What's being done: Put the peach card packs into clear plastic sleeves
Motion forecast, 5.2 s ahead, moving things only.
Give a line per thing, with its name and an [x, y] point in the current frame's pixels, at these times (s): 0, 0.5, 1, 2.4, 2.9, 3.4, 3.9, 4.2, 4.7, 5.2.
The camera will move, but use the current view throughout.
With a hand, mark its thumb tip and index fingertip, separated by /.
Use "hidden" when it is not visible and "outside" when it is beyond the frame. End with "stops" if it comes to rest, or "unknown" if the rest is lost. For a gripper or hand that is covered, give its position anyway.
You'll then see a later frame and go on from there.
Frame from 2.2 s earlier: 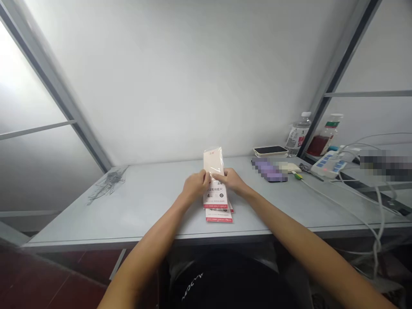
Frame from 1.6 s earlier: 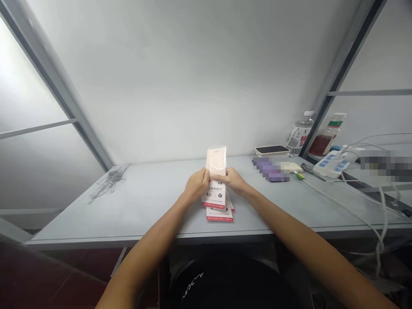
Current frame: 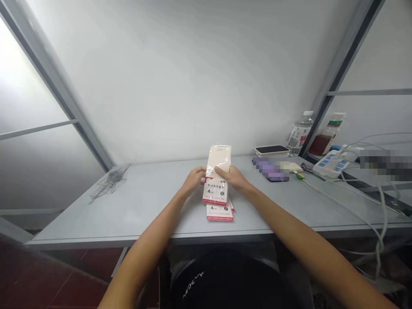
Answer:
peach card pack with red and white label: [218, 174] [205, 169] [178, 182] stops
peach card pack with red and white label: [220, 210] [220, 210] [220, 210] [211, 181] [215, 180] [217, 175] [214, 176] [214, 178] [216, 180] [216, 175]
clear plastic sleeve: [218, 174] [224, 170] [246, 183] hidden hidden hidden hidden hidden hidden hidden
clear plastic sleeve: [220, 210] [220, 210] [220, 210] [211, 180] [215, 179] [217, 174] [214, 175] [214, 177] [216, 179] [216, 174]
left hand: [206, 173]/[209, 174] [196, 162]/[197, 169] [173, 181]/[171, 179] [206, 167]/[202, 171] [210, 173]/[207, 180] [212, 173]/[207, 178] [211, 172]/[206, 180] [208, 173]/[206, 181] [207, 172]/[207, 181] [202, 170]/[200, 169]
right hand: [214, 168]/[212, 172] [219, 165]/[220, 170] [237, 176]/[244, 175] [210, 173]/[211, 178] [211, 174]/[210, 174] [214, 168]/[212, 170] [211, 172]/[210, 175] [209, 175]/[210, 177] [211, 176]/[211, 180] [212, 170]/[211, 173]

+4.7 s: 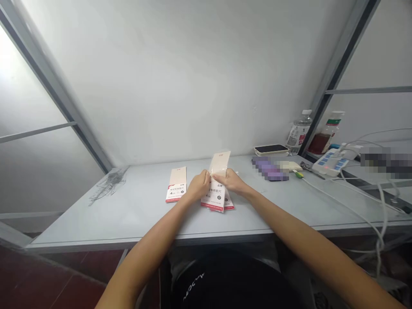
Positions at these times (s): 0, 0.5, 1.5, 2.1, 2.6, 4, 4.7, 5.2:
peach card pack with red and white label: [217, 180] [217, 176] hidden [181, 183] [176, 184] stops
peach card pack with red and white label: [228, 202] [228, 202] [228, 202] [228, 202] [216, 189] [219, 170] [214, 174] [215, 177]
clear plastic sleeve: [217, 179] [216, 175] [244, 175] [243, 181] [250, 182] hidden hidden hidden
clear plastic sleeve: [228, 202] [228, 202] [228, 202] [228, 202] [216, 189] [219, 170] [215, 173] [215, 176]
left hand: [208, 173]/[208, 182] [203, 170]/[201, 170] unknown
right hand: [212, 177]/[211, 180] [213, 171]/[212, 173] [238, 166]/[238, 165] [239, 171]/[243, 170] [216, 182]/[219, 186] [213, 171]/[214, 169] [211, 173]/[211, 180] [210, 176]/[210, 179]

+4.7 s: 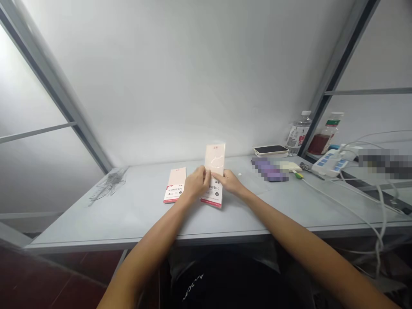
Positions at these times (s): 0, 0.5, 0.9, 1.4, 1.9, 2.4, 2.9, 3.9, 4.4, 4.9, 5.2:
peach card pack with red and white label: [214, 175] [214, 177] [216, 177] [216, 174] [216, 177] [209, 170] [198, 175] [179, 183] [179, 182] [180, 168] [180, 158]
clear plastic sleeve: [214, 174] [215, 176] [216, 176] [216, 174] [216, 177] [226, 171] [242, 178] [244, 182] [245, 181] [244, 180] [242, 170]
left hand: [209, 171]/[206, 176] [209, 172]/[208, 180] [210, 170]/[206, 179] [202, 165]/[201, 175] [208, 170]/[206, 171] [202, 163]/[199, 172] unknown
right hand: [211, 174]/[211, 181] [210, 177]/[209, 179] [212, 176]/[210, 176] [214, 171]/[212, 174] [212, 173]/[211, 173] [218, 166]/[220, 168] [236, 176]/[241, 176] [238, 177]/[250, 176] [241, 174]/[246, 175] [242, 173]/[246, 172] [239, 162]/[239, 166]

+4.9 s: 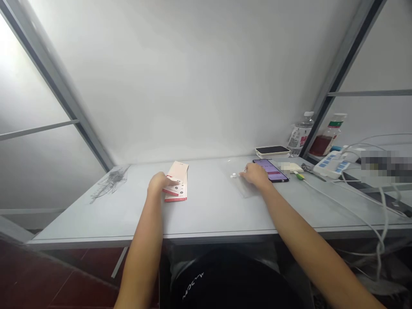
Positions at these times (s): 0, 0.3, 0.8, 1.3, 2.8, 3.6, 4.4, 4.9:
peach card pack with red and white label: [179, 166] [179, 157] [209, 157] [211, 157] [209, 162] [209, 167] [202, 174] [200, 183]
clear plastic sleeve: [243, 179] [241, 170] [221, 179] [224, 185] [224, 164] [224, 166] [217, 169] [212, 177]
right hand: [241, 173]/[245, 172] [237, 161]/[238, 166] [219, 167]/[212, 165] [214, 173]/[209, 172] [215, 168]/[217, 166] [215, 167]/[217, 167] [210, 173]/[211, 174] [209, 182]/[208, 180]

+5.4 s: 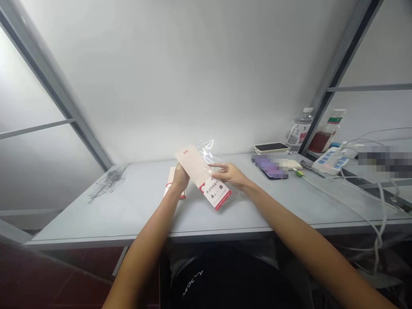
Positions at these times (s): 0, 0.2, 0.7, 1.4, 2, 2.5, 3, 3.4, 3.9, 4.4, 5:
peach card pack with red and white label: [203, 177] [205, 170] [206, 182] [206, 177] [211, 172] [212, 173] [212, 169] [214, 169] [218, 167] [216, 165] [213, 171]
clear plastic sleeve: [216, 171] [220, 164] [224, 179] [218, 175] [222, 170] [217, 172] [216, 169] [214, 168] [216, 167] [216, 165] [213, 171]
left hand: [187, 155]/[199, 159] [194, 157]/[205, 160] [208, 170]/[210, 170] [200, 160]/[204, 161] [206, 165]/[208, 170] [208, 167]/[207, 173] [209, 167]/[209, 169] [211, 170]/[209, 173] [209, 167]/[210, 172] [202, 162]/[207, 160] [208, 165]/[207, 171]
right hand: [212, 175]/[209, 167] [213, 171]/[213, 159] [219, 162]/[218, 158] [212, 167]/[213, 170] [217, 163]/[216, 163] [214, 165]/[213, 165] [213, 165]/[213, 169] [211, 169]/[212, 172] [214, 165]/[214, 168] [213, 166]/[211, 168] [212, 171]/[208, 174]

